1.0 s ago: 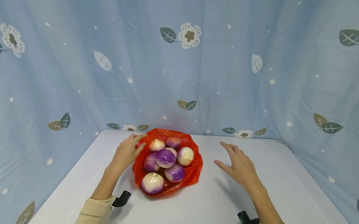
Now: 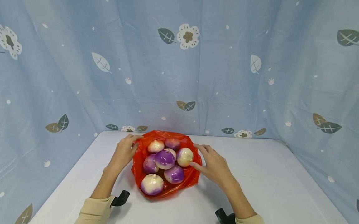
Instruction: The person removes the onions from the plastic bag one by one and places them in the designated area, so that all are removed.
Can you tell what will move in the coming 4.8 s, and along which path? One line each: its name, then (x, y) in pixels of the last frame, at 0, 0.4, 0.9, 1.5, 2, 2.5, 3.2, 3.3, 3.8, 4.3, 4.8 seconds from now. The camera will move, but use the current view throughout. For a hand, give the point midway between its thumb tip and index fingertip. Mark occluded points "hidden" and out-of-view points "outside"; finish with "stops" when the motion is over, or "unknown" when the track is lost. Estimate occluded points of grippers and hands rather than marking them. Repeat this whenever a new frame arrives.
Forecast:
purple and white onion: (164, 159) (164, 159) (164, 159) (164, 159) (165, 159) (165, 159) (168, 157) (168, 157) (173, 154) (183, 150) (192, 147)
right hand: (191, 156) (182, 158) (173, 156) (167, 159) (164, 162) (164, 161) (168, 160) (168, 159) (174, 157) (184, 152) (193, 150)

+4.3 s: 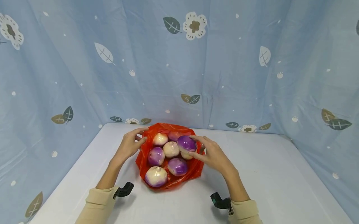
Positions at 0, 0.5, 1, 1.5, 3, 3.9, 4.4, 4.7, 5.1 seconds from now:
purple and white onion: (187, 144) (196, 142) (205, 140) (210, 143) (214, 146) stops
right hand: (188, 147) (197, 145) (207, 143) (211, 145) (216, 148) (216, 146) (211, 145) (207, 145) (203, 146)

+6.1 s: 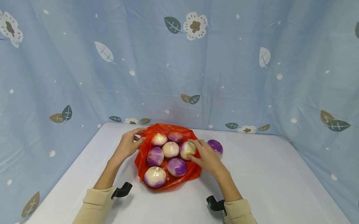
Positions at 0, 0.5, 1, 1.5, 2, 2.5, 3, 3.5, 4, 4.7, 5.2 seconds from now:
mostly white onion with purple patch: (188, 151) (188, 151) (187, 150) (191, 149) (195, 149) (202, 151) (215, 149) (222, 148) (229, 147) (236, 149) (235, 152)
right hand: (187, 150) (184, 152) (184, 153) (188, 151) (193, 152) (200, 154) (214, 152) (222, 150) (229, 149) (236, 150) (235, 152)

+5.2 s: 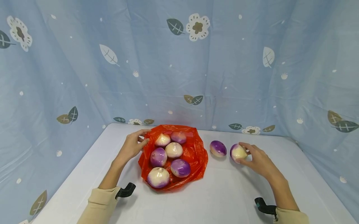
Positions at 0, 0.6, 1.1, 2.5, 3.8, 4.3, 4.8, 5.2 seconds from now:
right hand: (239, 153) (239, 153) (238, 153) (239, 153) (237, 151) (230, 151) (225, 154) (221, 156)

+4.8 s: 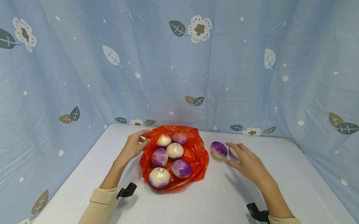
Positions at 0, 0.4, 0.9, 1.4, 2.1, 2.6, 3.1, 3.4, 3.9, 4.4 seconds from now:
right hand: (226, 155) (222, 157) (217, 158) (205, 158) (189, 160) (184, 163) (179, 168) stops

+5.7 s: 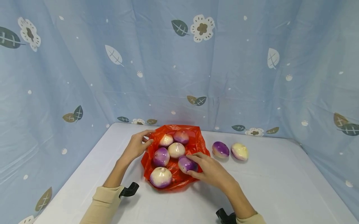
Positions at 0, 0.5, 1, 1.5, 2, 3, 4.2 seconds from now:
purple and white onion: (188, 164) (192, 163) (199, 164) (211, 160) (226, 154) (251, 152) (258, 157)
right hand: (186, 167) (189, 165) (198, 165) (210, 162) (226, 157) (254, 154) (261, 158)

